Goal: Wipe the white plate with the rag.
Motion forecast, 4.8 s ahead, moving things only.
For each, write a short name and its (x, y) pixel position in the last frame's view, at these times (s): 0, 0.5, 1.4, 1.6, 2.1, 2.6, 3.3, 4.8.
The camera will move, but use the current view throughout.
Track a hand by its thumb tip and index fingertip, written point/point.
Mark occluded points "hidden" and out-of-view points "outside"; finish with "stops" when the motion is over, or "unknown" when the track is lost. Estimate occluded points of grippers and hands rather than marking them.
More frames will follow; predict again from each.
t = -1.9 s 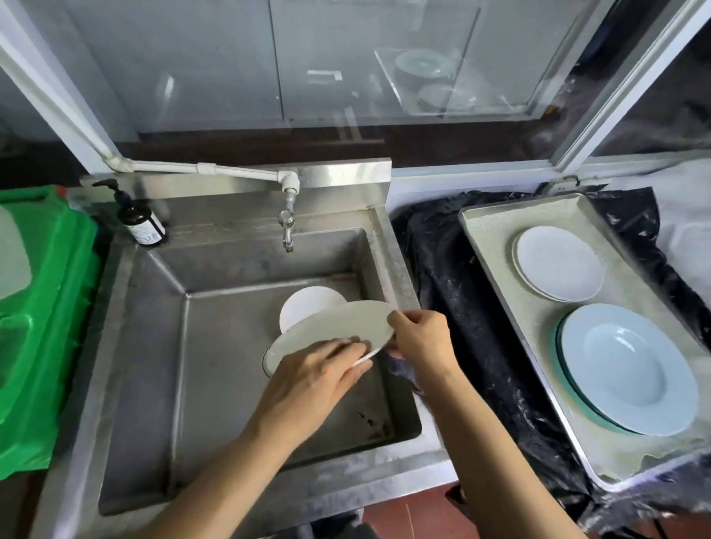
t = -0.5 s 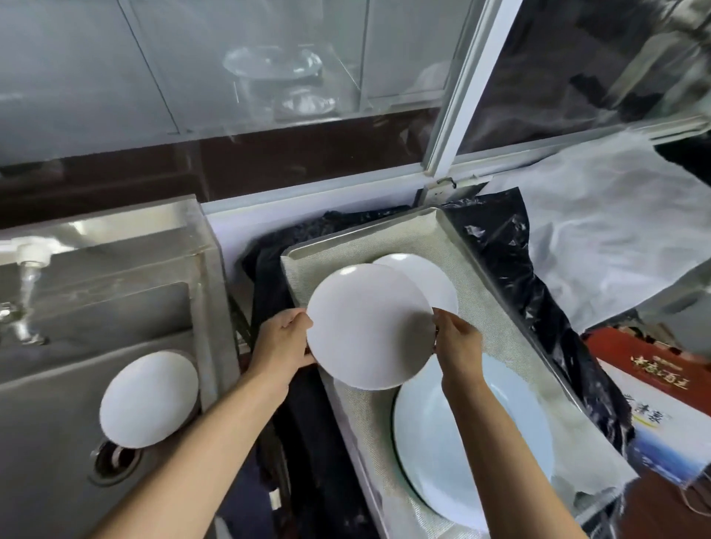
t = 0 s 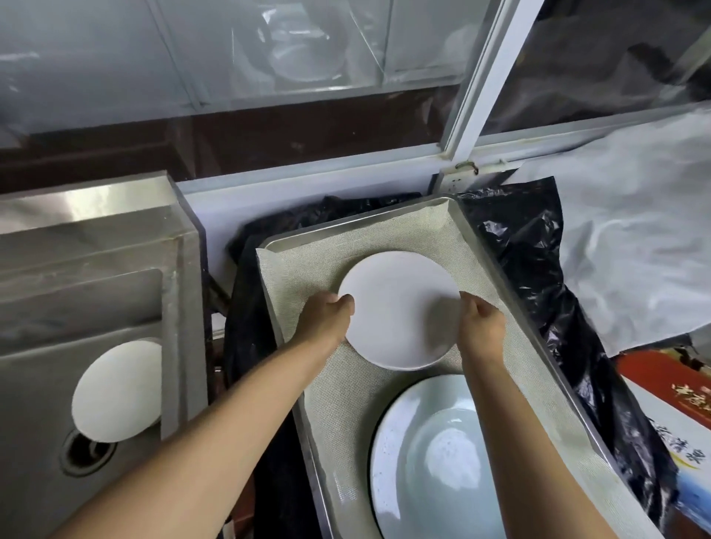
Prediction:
white plate: (119, 390) (119, 390) (119, 390) (119, 390) (119, 390) (119, 390) (115, 392) outside
left hand: (350, 303)/(352, 314) (349, 312)/(352, 321) (110, 415)/(131, 390) outside outside (24, 442)/(37, 418) (65, 415)/(68, 390) outside
right hand: (466, 308)/(456, 315) (469, 315)/(460, 328) (204, 377)/(194, 356) (78, 440)/(70, 414) outside (133, 408)/(138, 389) (164, 388)/(171, 376) outside

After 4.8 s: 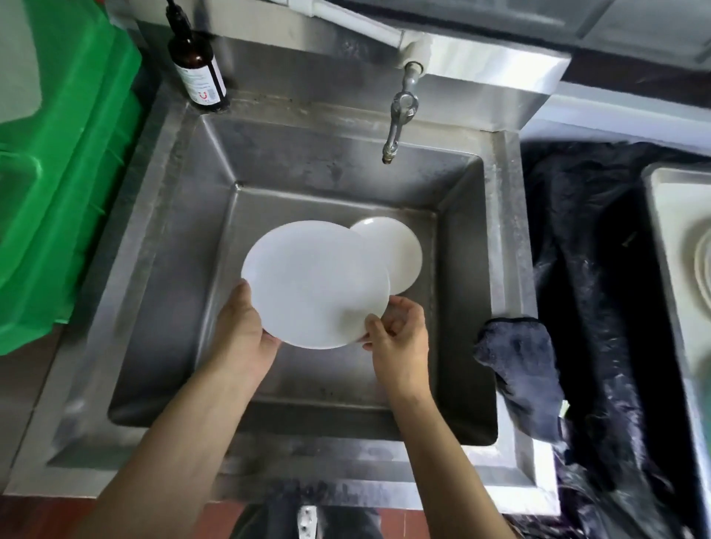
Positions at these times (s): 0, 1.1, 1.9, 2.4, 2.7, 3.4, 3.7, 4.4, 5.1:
white plate: (315, 284) (409, 327) (394, 354) (370, 325) (364, 311) (378, 267) (366, 261) (381, 296) (372, 291)
dark gray rag: (522, 372) (538, 323) (441, 233) (404, 233) (416, 234) (321, 275) (340, 276) (438, 197) (343, 202)
left hand: (247, 278)/(266, 273) (314, 268)/(311, 266) (310, 255)/(340, 283) (281, 218)/(318, 240) (265, 202)/(297, 224) (249, 171)/(281, 186) (256, 167)/(285, 195) (287, 193)/(319, 221) (256, 177)/(292, 194)
right hand: (376, 316)/(389, 303) (554, 352)/(567, 314) (442, 287)/(463, 224) (382, 287)/(389, 221) (412, 285)/(422, 222) (329, 325)/(323, 256) (336, 333)/(335, 265) (425, 251)/(436, 177) (348, 256)/(332, 184)

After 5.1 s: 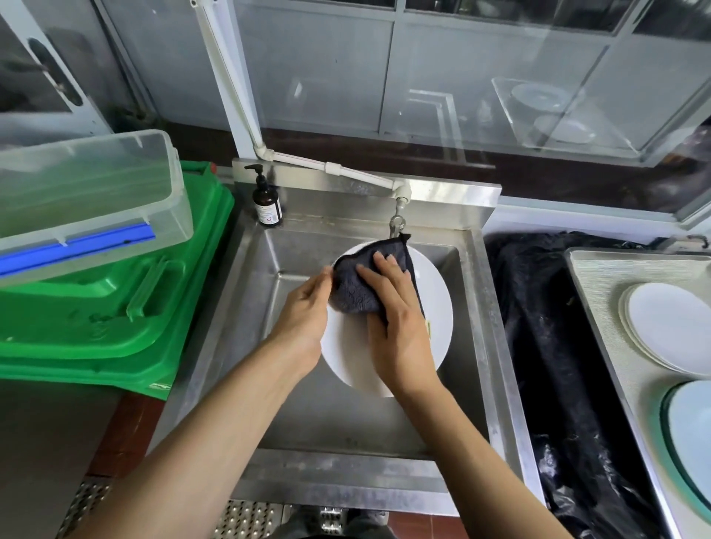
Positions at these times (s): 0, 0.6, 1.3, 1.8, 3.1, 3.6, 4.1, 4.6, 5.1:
white plate: (383, 318) (373, 315) (366, 297) (363, 288) (370, 309) (371, 300) (366, 285) (376, 305) (363, 295)
dark gray rag: (367, 278) (369, 271) (355, 340) (414, 307) (392, 257) (376, 262) (366, 331) (418, 259) (370, 287)
left hand: (329, 268)/(345, 275) (320, 260)/(333, 269) (301, 261)/(309, 271) (315, 256)/(328, 268) (349, 256)/(365, 252) (354, 257)/(373, 256) (321, 245)/(332, 256) (341, 256)/(352, 264) (327, 252)/(339, 253)
right hand: (371, 301)/(363, 270) (376, 289)/(365, 261) (355, 367)/(358, 324) (380, 313)/(393, 298) (394, 283)/(396, 250) (379, 283)/(379, 251) (370, 360)/(365, 325) (417, 275)/(420, 251) (375, 304)/(377, 269)

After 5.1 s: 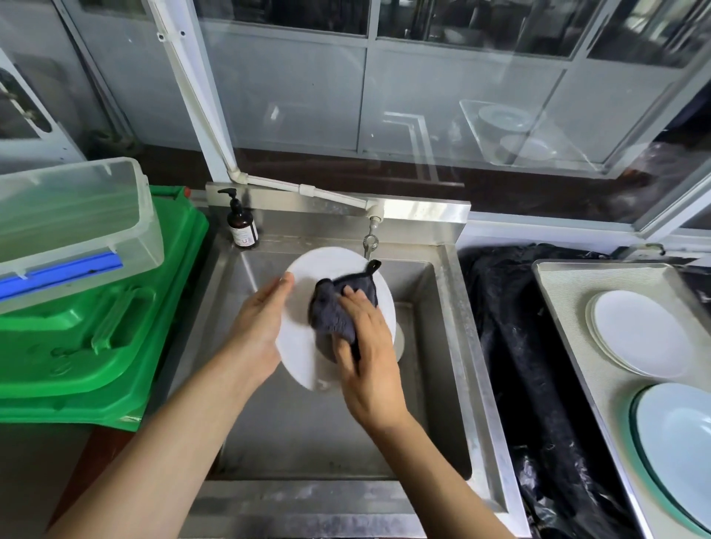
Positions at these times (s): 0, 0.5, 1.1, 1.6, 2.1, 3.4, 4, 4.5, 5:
white plate: (332, 318) (335, 332) (339, 333) (329, 335) (335, 330) (339, 321) (354, 340) (383, 366) (398, 367)
dark gray rag: (339, 310) (349, 294) (333, 280) (364, 271) (334, 292) (339, 309) (397, 347) (476, 418) (463, 417)
left hand: (296, 276)/(306, 278) (304, 283)/(316, 282) (310, 289)/(322, 281) (305, 285)/(310, 279) (300, 283)/(319, 287) (304, 283)/(316, 287) (321, 300)/(326, 305) (355, 322)/(354, 320) (373, 324)/(376, 324)
right hand: (344, 326)/(345, 292) (346, 316)/(349, 283) (329, 300)/(329, 271) (357, 284)/(352, 276) (330, 314)/(329, 280) (342, 326)/(344, 291) (410, 359)/(407, 344) (479, 429)/(470, 399) (486, 448)/(471, 414)

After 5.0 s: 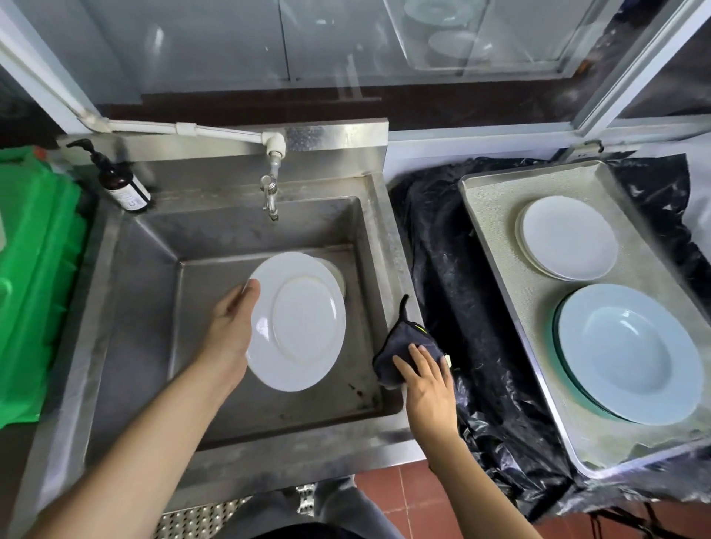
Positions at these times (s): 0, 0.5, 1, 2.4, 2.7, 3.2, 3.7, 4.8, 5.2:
white plate: (294, 321) (318, 314) (298, 318) (574, 248) (576, 237) stops
dark gray rag: (404, 350) (412, 368) stops
left hand: (255, 280)/(263, 278) (328, 334)/(333, 320) (295, 340)/(294, 303) (531, 228)/(547, 227) (549, 223)/(552, 225) (545, 227)/(544, 217) (478, 251)/(493, 238) (264, 335)/(273, 321) (271, 306)/(275, 293)
right hand: (412, 380)/(398, 349) (352, 277)/(349, 302) (366, 323)/(354, 318) (630, 250)/(633, 247) (627, 241)/(622, 238) (618, 239)/(621, 231) (533, 252)/(527, 237) (326, 324)/(323, 312) (338, 298)/(338, 290)

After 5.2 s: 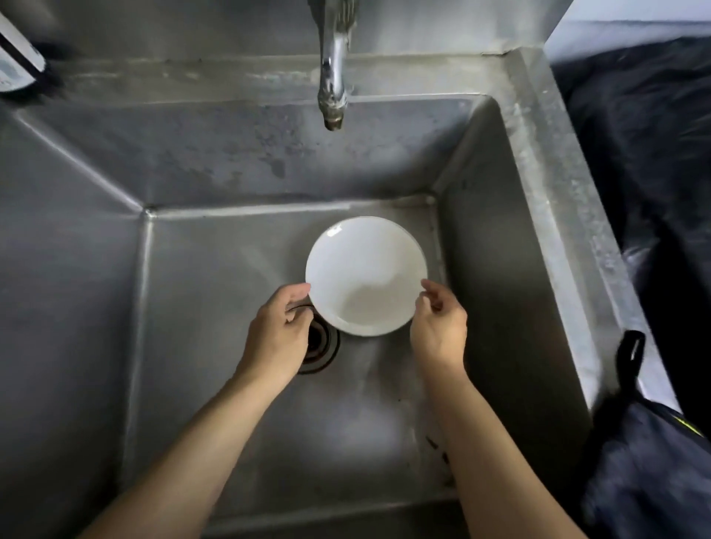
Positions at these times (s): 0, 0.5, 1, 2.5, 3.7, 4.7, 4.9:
white plate: (366, 275) (369, 275) (369, 278) (290, 399) outside hidden hidden
dark gray rag: (650, 467) (650, 467) (650, 467) (650, 467) outside hidden hidden
left hand: (306, 309)/(313, 285) (321, 299)/(330, 275) (320, 296)/(313, 271) (131, 396)/(191, 385) unknown
right hand: (427, 299)/(423, 282) (422, 288)/(428, 275) (421, 295)/(429, 280) (383, 487)/(406, 466) unknown

